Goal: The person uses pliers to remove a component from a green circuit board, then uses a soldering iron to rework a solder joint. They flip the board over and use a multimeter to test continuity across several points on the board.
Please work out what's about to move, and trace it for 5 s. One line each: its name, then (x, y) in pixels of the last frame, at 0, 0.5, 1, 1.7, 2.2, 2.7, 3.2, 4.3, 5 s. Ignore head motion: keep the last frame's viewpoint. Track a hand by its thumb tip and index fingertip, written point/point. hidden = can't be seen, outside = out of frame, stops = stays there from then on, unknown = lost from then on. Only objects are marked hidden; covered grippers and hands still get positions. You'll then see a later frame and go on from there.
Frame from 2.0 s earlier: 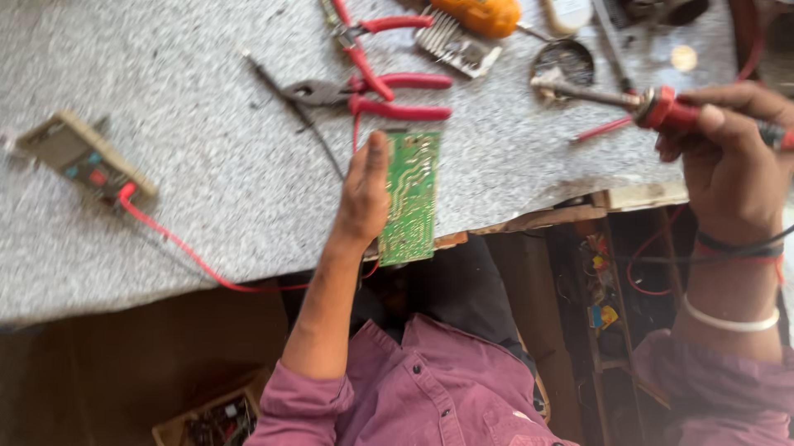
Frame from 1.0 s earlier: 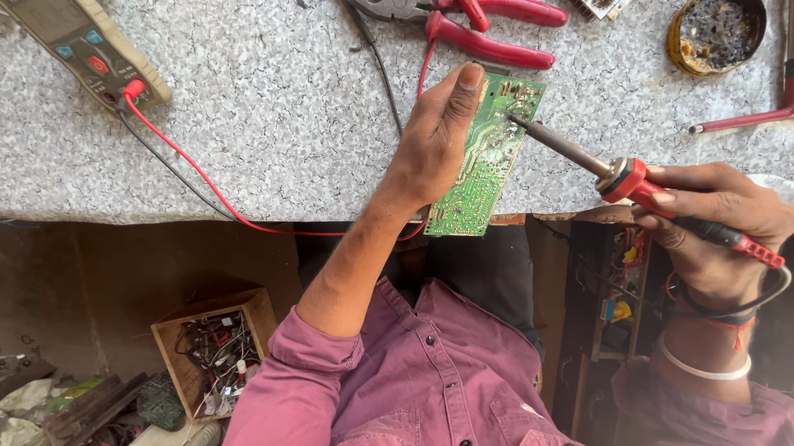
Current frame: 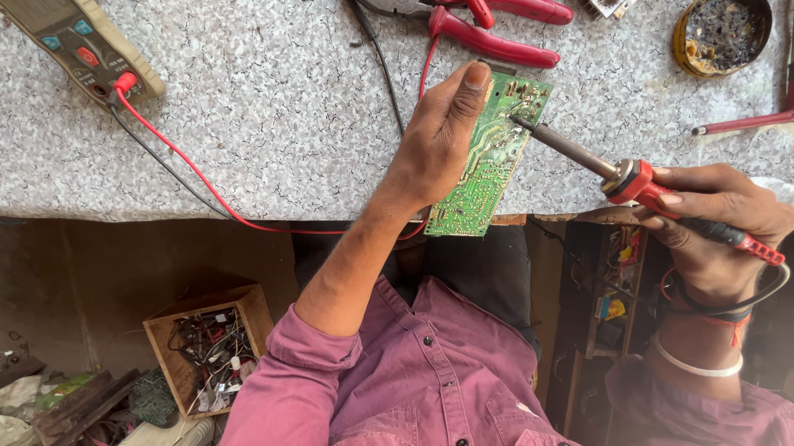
green circuit board: (489, 152) (486, 152) (486, 154) (486, 155) (490, 159) (494, 162) (493, 162) (492, 161) (493, 168)
red soldering iron: (635, 183) (639, 176) (638, 178) (636, 174) (626, 178) (621, 176) (619, 178) (619, 183) (675, 173)
left hand: (469, 80)/(488, 115) (473, 77)/(481, 114) (472, 78)/(491, 111) (473, 79)/(486, 111) (482, 68)/(483, 114) (486, 69)/(496, 108) (489, 68)/(495, 108) (492, 70)/(496, 109) (488, 80)/(506, 90)
right hand: (644, 220)/(659, 200) (651, 209)/(671, 191) (648, 216)/(666, 197) (647, 212)/(667, 194) (653, 218)/(671, 195) (659, 221)/(671, 196) (653, 225)/(668, 196) (648, 228)/(662, 203) (720, 222)/(737, 198)

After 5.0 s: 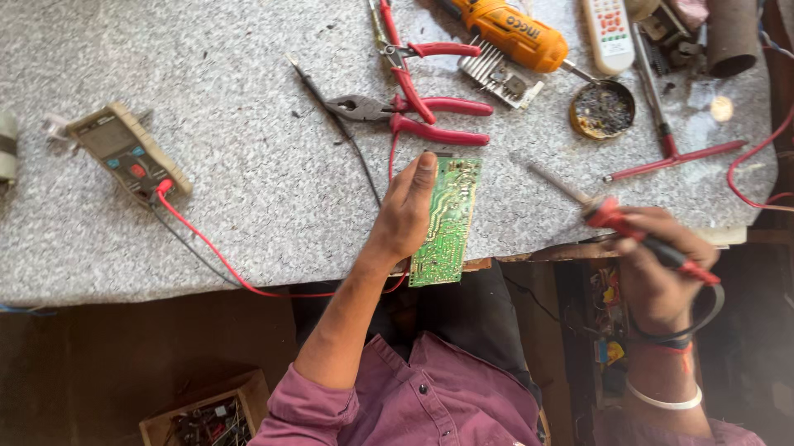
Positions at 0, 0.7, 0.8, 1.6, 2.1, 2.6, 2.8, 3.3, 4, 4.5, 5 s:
green circuit board: (444, 219) (455, 217) (458, 217) (473, 215) (524, 209) (420, 235) (397, 199) (405, 210) (408, 205) stops
red soldering iron: (605, 213) outside outside (564, 171) stops
left hand: (425, 159)/(448, 164) (424, 151)/(440, 141) (426, 150)/(439, 140) (435, 181)/(455, 154) (427, 190)/(416, 160) (397, 216)/(368, 163) (378, 222)/(328, 175) (378, 231)/(352, 184) (381, 230)/(338, 171) (382, 231)/(340, 170) (383, 229)/(348, 177)
right hand: (619, 241)/(626, 222) (741, 154)/(776, 121) (769, 161)/(790, 115) (454, 289)/(535, 178) (488, 260)/(563, 165) (468, 225)/(424, 216) (483, 211)/(457, 166) (437, 224)/(466, 167) (441, 225)/(469, 151) (447, 219)/(464, 151) (459, 226)/(467, 151)

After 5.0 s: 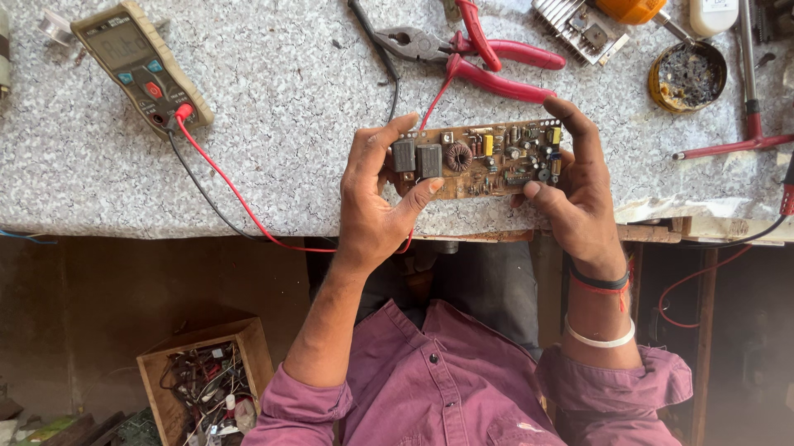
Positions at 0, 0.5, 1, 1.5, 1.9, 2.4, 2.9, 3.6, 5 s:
left hand: (446, 184)/(414, 118) (445, 180)/(409, 114) (446, 183)/(419, 126) (446, 179)/(414, 121) (445, 178)/(413, 120) (447, 181)/(414, 119) (446, 180)/(416, 118) (447, 189)/(426, 136) (462, 186)/(427, 128)
right hand: (529, 190)/(552, 103) (522, 200)/(556, 103) (510, 184)/(546, 112) (526, 196)/(552, 99) (524, 193)/(551, 102) (520, 190)/(551, 109) (518, 187)/(549, 114) (519, 170)/(533, 151) (487, 187)/(529, 130)

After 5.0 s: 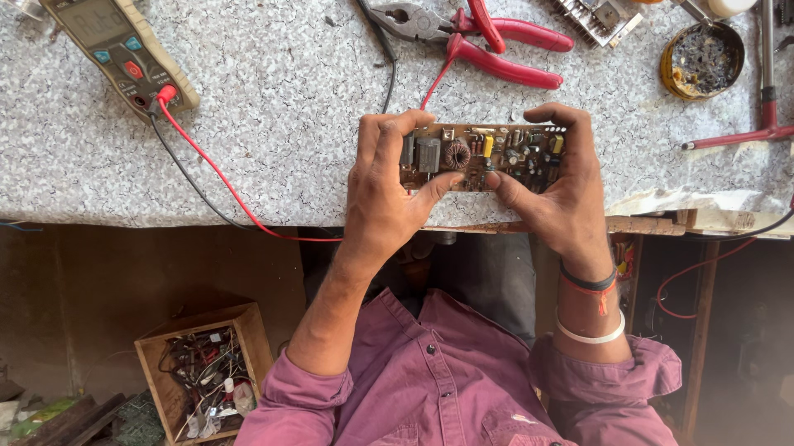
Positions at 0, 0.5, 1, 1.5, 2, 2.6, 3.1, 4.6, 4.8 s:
green circuit board: (481, 157) (478, 156) (482, 152) (464, 152) (471, 154) (471, 162) (481, 161) (468, 151) (468, 151)
left hand: (462, 177)/(426, 116) (464, 177)/(425, 111) (438, 152)/(415, 112) (415, 148)/(400, 112) (437, 180)/(411, 148) (439, 191)/(416, 167) (437, 181)/(410, 139) (424, 178)/(410, 184) (422, 177)/(410, 184)
right hand: (488, 178)/(534, 118) (487, 170)/(533, 95) (502, 153)/(570, 74) (503, 161)/(534, 94) (468, 182)/(535, 101) (454, 169)/(531, 123) (488, 169)/(543, 141) (459, 184)/(463, 141) (464, 185)/(467, 144)

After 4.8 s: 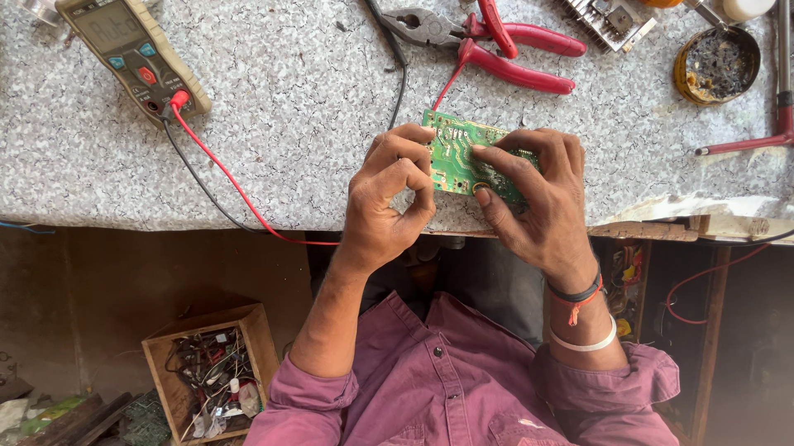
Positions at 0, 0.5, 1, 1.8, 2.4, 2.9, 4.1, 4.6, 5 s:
green circuit board: (481, 159) (487, 157) (496, 160) (496, 149) (495, 143) (484, 135) (473, 144) (479, 133) (494, 127)
left hand: (434, 184)/(423, 191) (437, 176)/(427, 179) (440, 172)/(424, 158) (438, 159)/(415, 136) (435, 161)/(414, 144) (428, 175)/(415, 155) (422, 182)/(396, 103) (420, 158)/(395, 107) (405, 157)/(370, 122)
right hand: (476, 192)/(481, 152) (478, 193)/(521, 122) (517, 176)/(565, 118) (534, 150)/(569, 118) (529, 147)/(560, 116) (510, 156)/(554, 115) (486, 182)/(522, 100) (495, 178)/(531, 115) (496, 172)/(545, 118)

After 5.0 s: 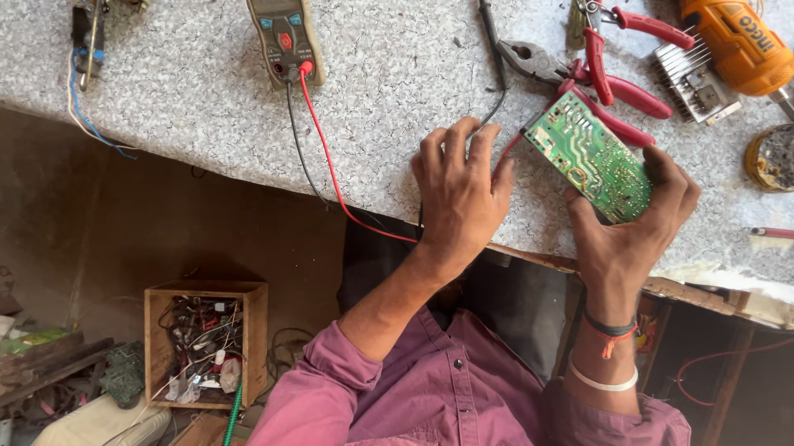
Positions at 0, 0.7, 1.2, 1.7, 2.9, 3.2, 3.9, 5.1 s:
green circuit board: (591, 157) (609, 151) (600, 166) (605, 171) (625, 170) (593, 167) (573, 170) (579, 175)
black multimeter probe with lead: (491, 37) (491, 37) (491, 37) (491, 37) (506, 52) (485, 52) (541, 34) (626, 291)
red multimeter probe with lead: (511, 146) (511, 146) (511, 146) (511, 146) (612, 108) (592, 107) (625, 95) (606, 178)
red-handled combination pliers: (573, 81) (573, 81) (573, 81) (573, 81) (573, 81) (573, 81) (552, 85) (544, 87)
left hand: (508, 163)/(492, 123) (499, 158)/(491, 154) (495, 145)/(484, 137) (502, 154)/(482, 148) (554, 149)/(549, 101) (533, 132)/(532, 101) (545, 75)/(531, 52) (614, 284)/(671, 254)
right hand: (580, 198)/(644, 159) (595, 190)/(671, 143) (588, 207)/(658, 152) (591, 210)/(666, 154) (604, 219)/(676, 154) (587, 212)/(648, 152) (543, 206)/(644, 129) (641, 196)/(629, 172)

